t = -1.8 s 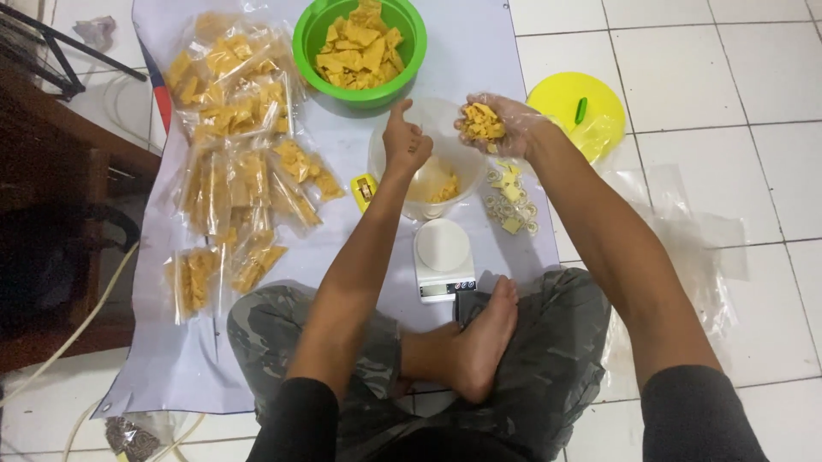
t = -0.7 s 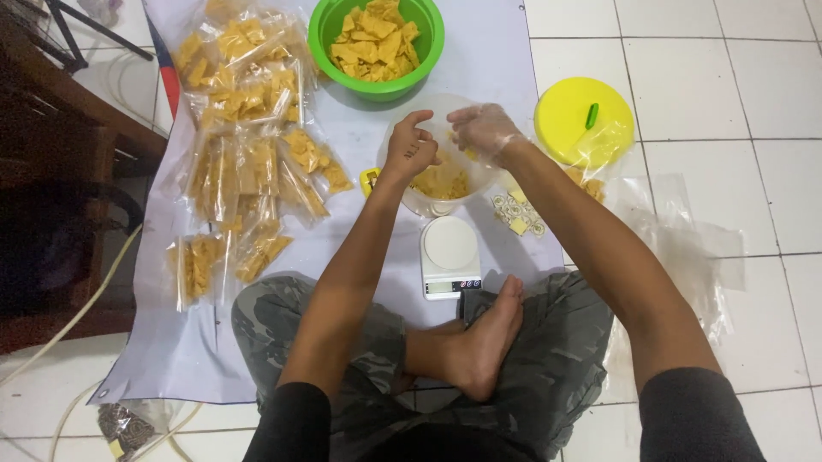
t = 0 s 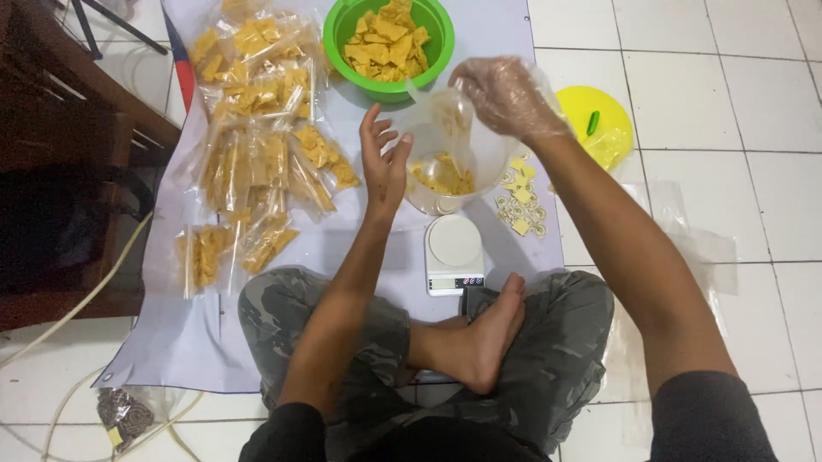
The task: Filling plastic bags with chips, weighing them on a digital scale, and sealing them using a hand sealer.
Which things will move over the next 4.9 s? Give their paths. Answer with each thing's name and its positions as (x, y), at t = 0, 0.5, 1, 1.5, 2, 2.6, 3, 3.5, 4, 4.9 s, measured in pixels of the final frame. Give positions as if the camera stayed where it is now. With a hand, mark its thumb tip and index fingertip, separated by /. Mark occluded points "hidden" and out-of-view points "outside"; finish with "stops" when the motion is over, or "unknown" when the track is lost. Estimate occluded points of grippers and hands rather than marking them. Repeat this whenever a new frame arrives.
clear plastic bag with chips: (439, 144) (426, 161) (360, 245) (425, 220) (402, 199) (415, 174) (422, 164) (422, 179) (429, 206) (414, 218)
handful of yellow chips: hidden hidden hidden hidden (448, 167) (477, 119) (456, 130) (423, 176) hidden hidden
left hand: (408, 140)/(380, 109) (400, 156)/(421, 138) (341, 230)/(373, 238) (391, 199)/(428, 186) (359, 188)/(378, 176) (361, 179)/(380, 174) (377, 166)/(392, 162) (376, 175)/(415, 162) (389, 205)/(420, 183) (404, 231)/(401, 188)
right hand: (467, 82)/(456, 82) (445, 85)/(436, 88) (441, 171)/(452, 167) (423, 203)/(436, 195) (439, 137)/(438, 160) (473, 91)/(464, 106) (456, 98)/(453, 109) (429, 139)/(414, 122) (429, 186)/(456, 180) (428, 203)/(435, 176)

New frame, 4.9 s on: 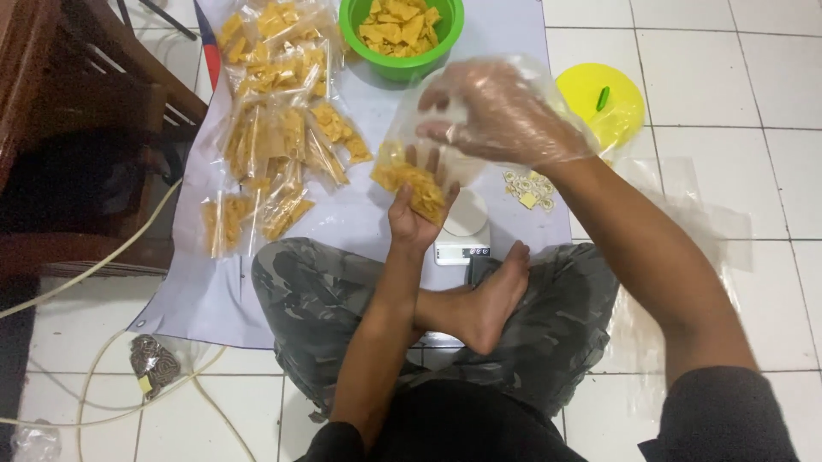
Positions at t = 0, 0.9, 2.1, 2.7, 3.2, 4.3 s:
clear plastic bag with chips: (419, 164) (353, 212) (445, 195) (427, 222) (431, 228) (466, 206)
left hand: (411, 186)/(410, 149) (335, 222)/(353, 193) (415, 202)/(404, 156) (390, 197)/(397, 195) (383, 203)/(394, 208) (414, 189)/(434, 190)
right hand: (427, 132)/(434, 109) (451, 122)/(455, 118) (489, 176)/(476, 178) (457, 194)/(449, 190) (481, 207)/(465, 202) (538, 180)/(517, 186)

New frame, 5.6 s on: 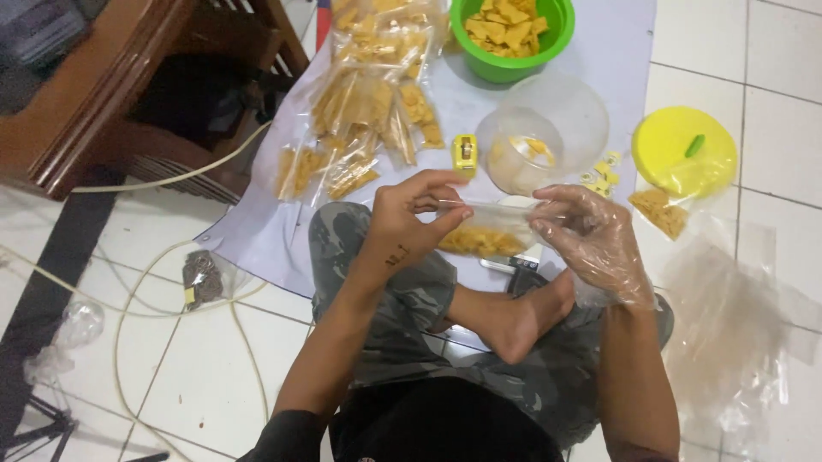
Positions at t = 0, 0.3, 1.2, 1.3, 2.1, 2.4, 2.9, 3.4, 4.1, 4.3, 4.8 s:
clear plastic bag with chips: (484, 228) (491, 230) (535, 238) (537, 234) (530, 228) (531, 223) (531, 229) (533, 224) (535, 222) (535, 227) (527, 221)
left hand: (464, 212)/(466, 183) (467, 215)/(477, 204) (492, 204)/(507, 203) (497, 205)/(515, 206) (478, 199)/(502, 198) (491, 204)/(508, 197) (488, 195)/(510, 194) (496, 195)/(511, 187) (500, 207)/(512, 179) (498, 204)/(505, 198) (486, 199)/(498, 195)
right hand: (538, 232)/(537, 198) (516, 247)/(511, 200) (590, 213)/(580, 209) (592, 208)/(585, 203) (595, 211)/(574, 213) (579, 216)/(581, 199) (586, 213)/(575, 205) (579, 208)/(582, 196) (575, 213)/(583, 188) (583, 207)/(584, 196) (581, 217)/(578, 206)

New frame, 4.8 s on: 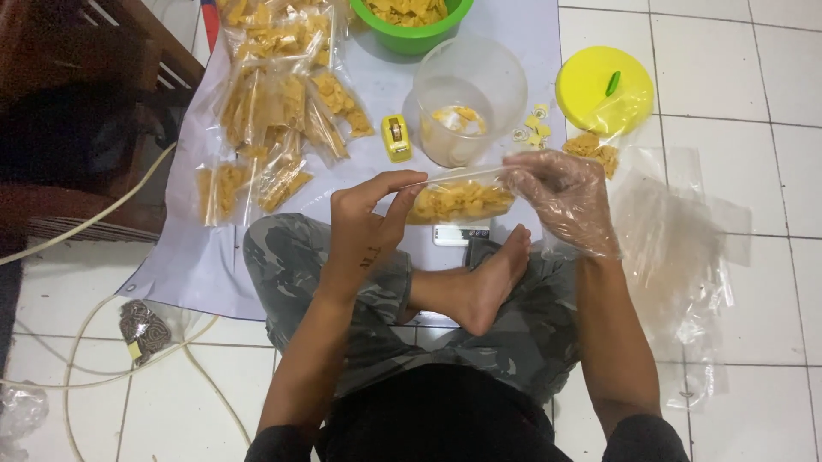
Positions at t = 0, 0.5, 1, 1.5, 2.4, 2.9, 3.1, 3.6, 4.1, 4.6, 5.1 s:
clear plastic bag with chips: (462, 196) (453, 197) (520, 186) (526, 184) (526, 205) (526, 209) (522, 212) (522, 213) (524, 212) (524, 194) (519, 185)
left hand: (414, 184)/(425, 177) (423, 172)/(434, 167) (362, 263)/(344, 246) (384, 172)/(376, 172) (385, 147)/(385, 156) (393, 153)/(392, 160) (392, 153)/(394, 163) (399, 156)/(399, 164) (394, 162)/(396, 170) (392, 166)/(399, 180) (491, 183)/(496, 183)
right hand: (517, 181)/(511, 170) (484, 196)/(471, 185) (546, 175)/(545, 171) (555, 180)/(551, 180) (553, 205)/(552, 201) (552, 208)/(551, 205) (550, 211)/(549, 208) (551, 212)/(550, 209) (554, 212)/(552, 208) (554, 190)/(551, 186) (551, 183)/(537, 169)

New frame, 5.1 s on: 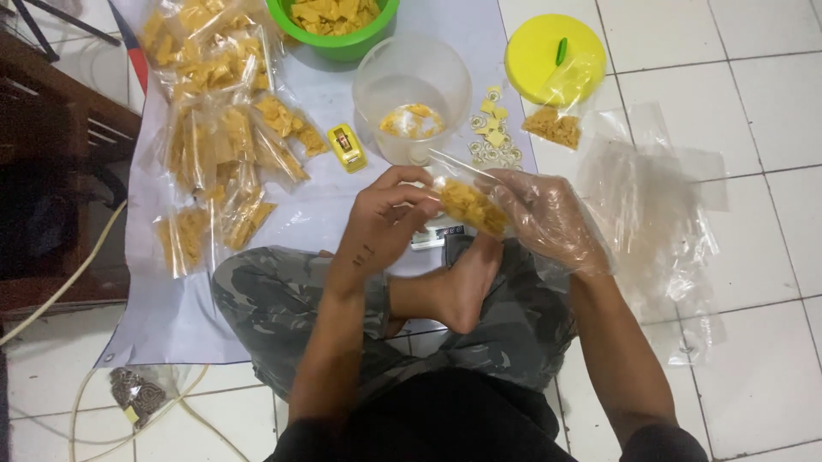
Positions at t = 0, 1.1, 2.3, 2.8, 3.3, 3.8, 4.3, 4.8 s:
clear plastic bag with chips: (469, 199) (496, 223) (475, 275) (497, 320) (498, 299) (250, 234) (181, 233) (182, 202)
empty clear plastic bag: hidden hidden hidden hidden hidden hidden (632, 229) (623, 245)
left hand: (437, 203)/(444, 201) (482, 191)/(478, 157) (460, 251)/(450, 248) (478, 295)/(468, 282) (481, 280)/(456, 286) (222, 236)/(221, 242) (160, 223)/(157, 232) (203, 229)/(149, 204)
right hand: (502, 190)/(485, 177) (509, 208)/(485, 188) (506, 277)/(500, 251) (537, 315)/(508, 292) (535, 333)/(512, 254) (619, 265)/(631, 240) (633, 263)/(638, 269) (658, 214)/(665, 217)

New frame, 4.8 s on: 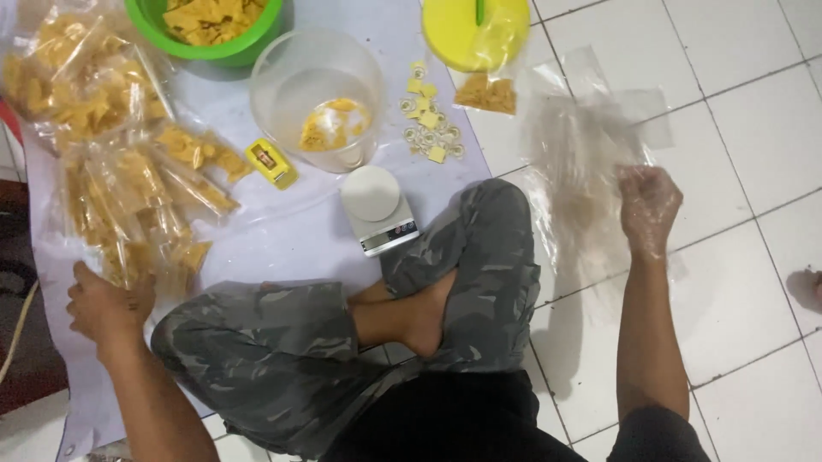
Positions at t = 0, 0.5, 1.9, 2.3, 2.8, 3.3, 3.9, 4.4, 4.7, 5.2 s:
empty clear plastic bag: (591, 212) (455, 212) (365, 227) (347, 245) (325, 240) (322, 243) (275, 258) (268, 246) (270, 246) (305, 237)
translucent plastic tub: (319, 99) (319, 99) (319, 99) (319, 99) (319, 99) (319, 99) (319, 99) (348, 96) (356, 83) (349, 85)
left hand: (150, 280)/(80, 268) (446, 246)/(413, 174) (314, 226)/(312, 215) (361, 245)/(323, 230) (336, 242)/(290, 214) (321, 257)/(315, 248) (275, 261)/(282, 283) (283, 276)/(294, 277) (260, 260)/(262, 230) (281, 240)/(282, 216)
right hand: (621, 175)/(628, 176) (493, 186)/(492, 179) (405, 215)/(395, 218) (354, 254)/(361, 255) (343, 263)/(340, 269) (348, 256)/(349, 274) (384, 104)/(424, 94) (393, 123)/(408, 95) (405, 114)/(421, 88) (402, 115)/(416, 81)

